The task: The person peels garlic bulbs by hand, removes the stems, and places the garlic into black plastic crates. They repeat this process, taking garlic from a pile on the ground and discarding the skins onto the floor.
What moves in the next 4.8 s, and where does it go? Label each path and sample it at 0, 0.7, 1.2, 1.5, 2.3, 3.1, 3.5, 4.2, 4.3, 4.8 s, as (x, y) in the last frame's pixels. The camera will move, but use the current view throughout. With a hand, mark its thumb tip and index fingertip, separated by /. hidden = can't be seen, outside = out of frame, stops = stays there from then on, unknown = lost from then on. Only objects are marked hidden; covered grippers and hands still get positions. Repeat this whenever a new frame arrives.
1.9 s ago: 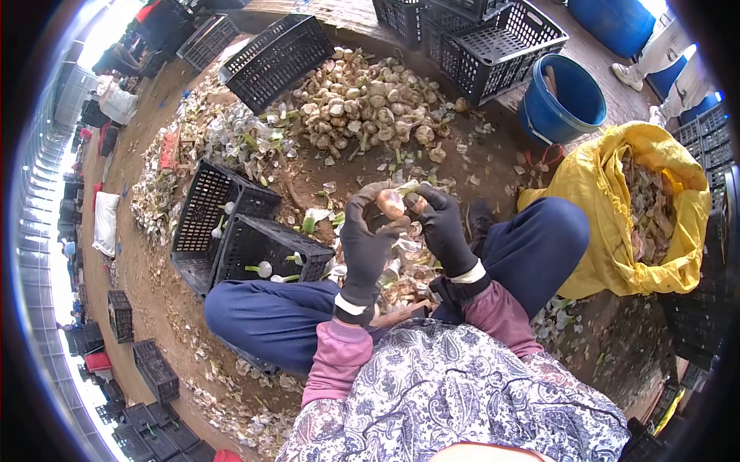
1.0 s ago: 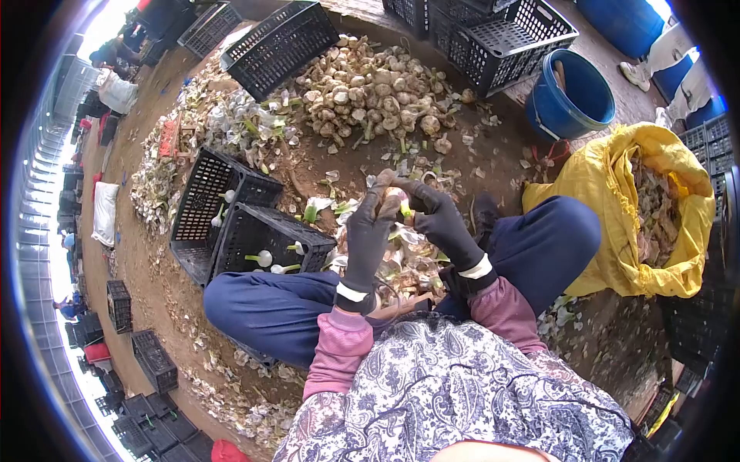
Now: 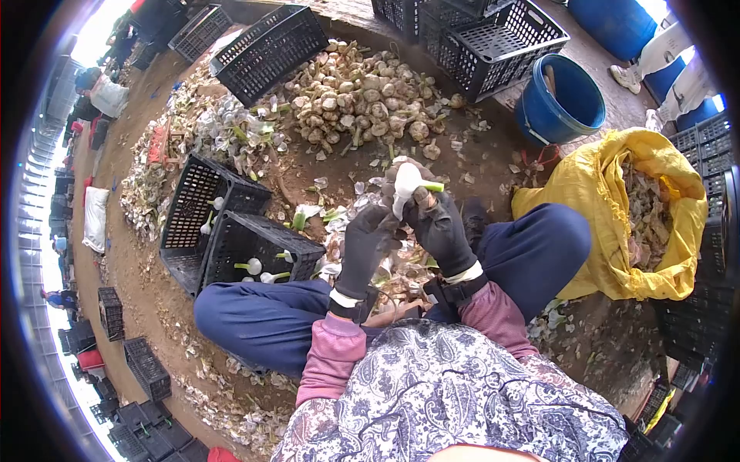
garlic bulb with green stem: (408, 180) (386, 196) (311, 192) (184, 206) hidden hidden hidden hidden hidden hidden
garlic bulb with long green stem: hidden hidden hidden hidden (371, 147) (384, 197) stops
left hand: (392, 220)/(393, 211) (367, 210)/(368, 189) (298, 201)/(302, 188) (258, 176)/(268, 162) (367, 153)/(357, 150) (371, 213)/(336, 183) (388, 219)/(363, 189) (388, 220)/(368, 189) stops
right hand: (423, 190)/(406, 168) (406, 206)/(401, 179) (410, 209)/(404, 193) (406, 210)/(398, 193) (410, 198)/(402, 179) (390, 199)/(388, 197) (392, 196)/(389, 196) (400, 199)/(397, 194) stops

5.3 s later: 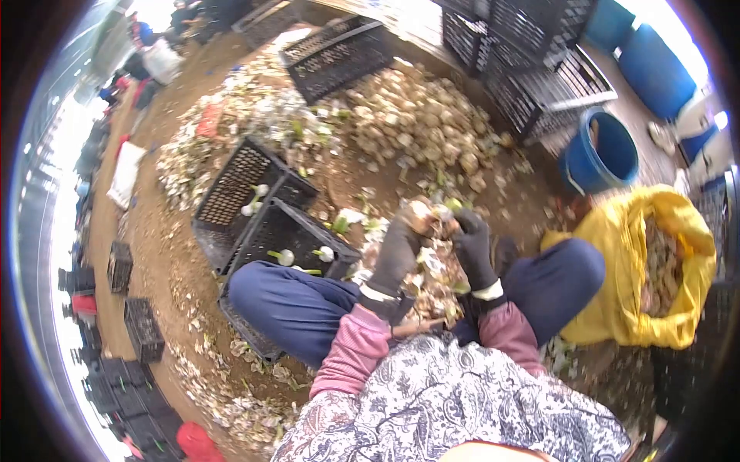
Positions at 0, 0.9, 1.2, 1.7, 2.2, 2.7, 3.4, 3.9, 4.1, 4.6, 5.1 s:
garlic bulb with long green stem: (421, 215) (441, 218) (442, 221) (443, 218) (426, 218) (425, 223) (441, 220) (441, 220) (463, 205) (429, 214) (424, 216)
left hand: (413, 208)/(432, 200) (451, 238)/(441, 206) (449, 237)/(442, 211) (451, 237)/(440, 205) (412, 216)/(429, 207) (408, 213)/(426, 197) (434, 223)/(428, 210) (421, 211)/(420, 212) (431, 223)/(431, 221) (423, 211)/(426, 198) (412, 212)/(417, 202)
right hand: (447, 220)/(447, 215) (454, 216)/(445, 208) (456, 215)/(446, 207) (457, 213)/(447, 205) (443, 231)/(442, 217) (435, 244)/(441, 211) (440, 238)/(442, 206) (443, 237)/(443, 202) (473, 213)/(467, 184) (445, 228)/(447, 198) (447, 234)/(441, 224)

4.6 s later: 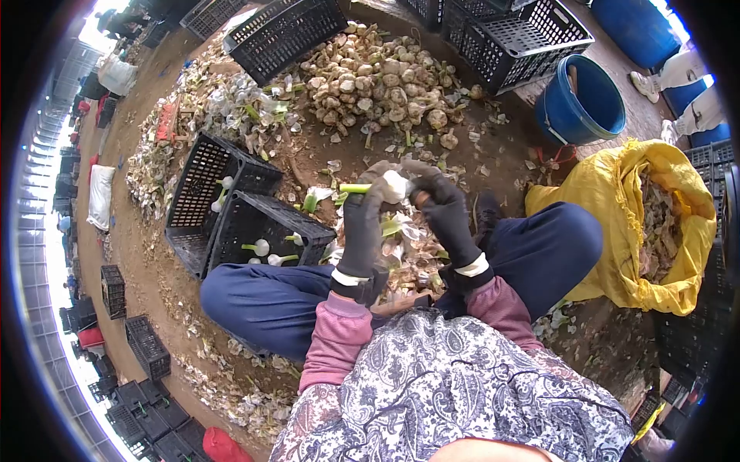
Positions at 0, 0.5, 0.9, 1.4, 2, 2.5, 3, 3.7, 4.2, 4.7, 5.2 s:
garlic bulb with long green stem: (392, 187) (386, 191) (328, 179) hidden hidden hidden hidden hidden hidden hidden hidden
garlic bulb with pale stem: hidden hidden hidden hidden (412, 179) (407, 193) (407, 194) (405, 189) (405, 191) (410, 198) (403, 213)
left hand: (383, 187)/(386, 170) (371, 189)/(377, 175) (337, 188)/(323, 172) (385, 145)/(377, 134) (409, 192)/(398, 166) (388, 202)/(358, 174) (414, 212)/(395, 181) (411, 208)/(397, 174) (390, 197)/(405, 178) (400, 186)/(416, 176) (381, 191)/(423, 175)
right hand: (412, 200)/(411, 167) (417, 205)/(409, 196) (417, 199)/(410, 184) (430, 189)/(424, 168) (420, 198)/(410, 164) (407, 191)/(398, 183) (413, 194)/(406, 186) (426, 187)/(415, 179) (418, 198)/(417, 181) (424, 197)/(414, 186) (455, 178)/(445, 172)

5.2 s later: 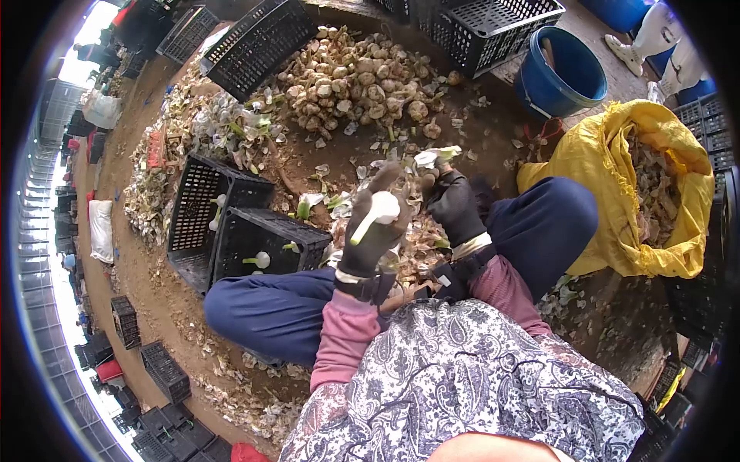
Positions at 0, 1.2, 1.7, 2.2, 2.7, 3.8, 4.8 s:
garlic bulb with pale stem: (383, 208) (392, 187) (387, 185) (387, 189) (377, 184) hidden hidden
left hand: (357, 189)/(398, 167) (378, 189)/(376, 179) (373, 187)/(373, 186) (398, 190)/(385, 169) (365, 186)/(366, 170) (332, 106)/(336, 100) (367, 129)/(346, 118)
right hand: (436, 167)/(425, 162) (399, 201)/(399, 180) (393, 199)/(392, 171) (386, 200)/(384, 174) (392, 190)/(391, 174) (406, 178)/(403, 167) (413, 181)/(410, 171)

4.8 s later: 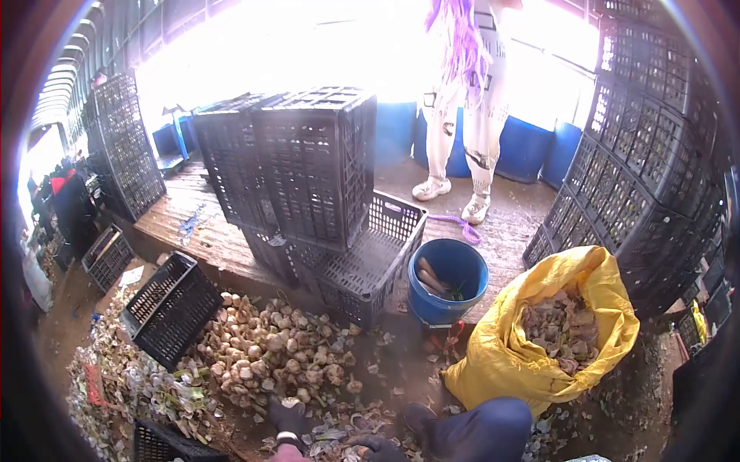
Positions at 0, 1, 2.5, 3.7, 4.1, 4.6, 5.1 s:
large garlic bulb with green stem: (290, 403) (352, 458) (362, 458) outside outside outside outside
left hand: (297, 403)/(274, 397) outside/(355, 441) outside/(348, 445) outside/(349, 461) outside/(327, 461) outside outside
right hand: (359, 451)/(352, 443) (368, 451)/(359, 440) (377, 451)/(376, 448) (379, 442)/(371, 433) outside outside/(342, 459) outside/(343, 458)

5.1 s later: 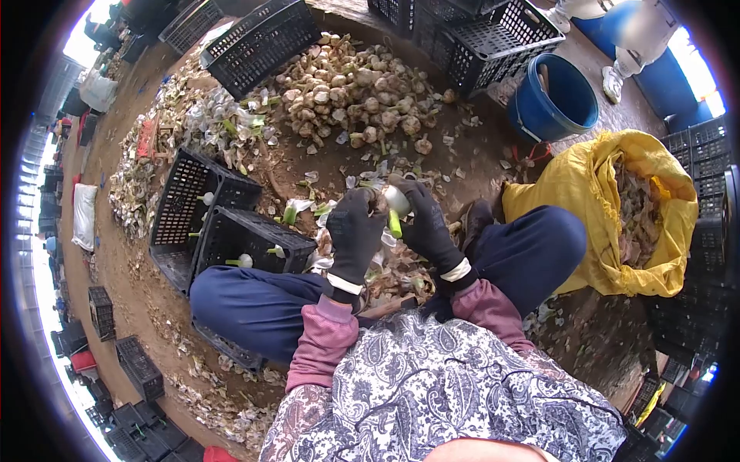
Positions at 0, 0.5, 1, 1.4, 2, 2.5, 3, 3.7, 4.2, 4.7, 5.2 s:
large garlic bulb with green stem: (395, 201) (412, 177) (368, 198) (284, 196) hidden hidden hidden hidden hidden hidden hidden
left hand: (377, 207)/(373, 198) (393, 224)/(383, 195) (349, 191)/(365, 181) (294, 205)/(284, 192) (413, 204)/(415, 182) (418, 198)/(418, 183) (414, 195)/(413, 183) (415, 184)/(411, 169) (423, 191)/(426, 179) (356, 147)/(353, 136) (373, 142)/(367, 123)
right hand: (392, 216)/(393, 180) (415, 194)/(404, 180) (396, 204)/(388, 183) (401, 198)/(398, 189) (432, 190)/(384, 167) (432, 194)/(388, 181) (433, 200)/(385, 189) (441, 187)/(390, 179) (439, 186)/(395, 174) (432, 187)/(412, 175) (428, 177)/(422, 170)

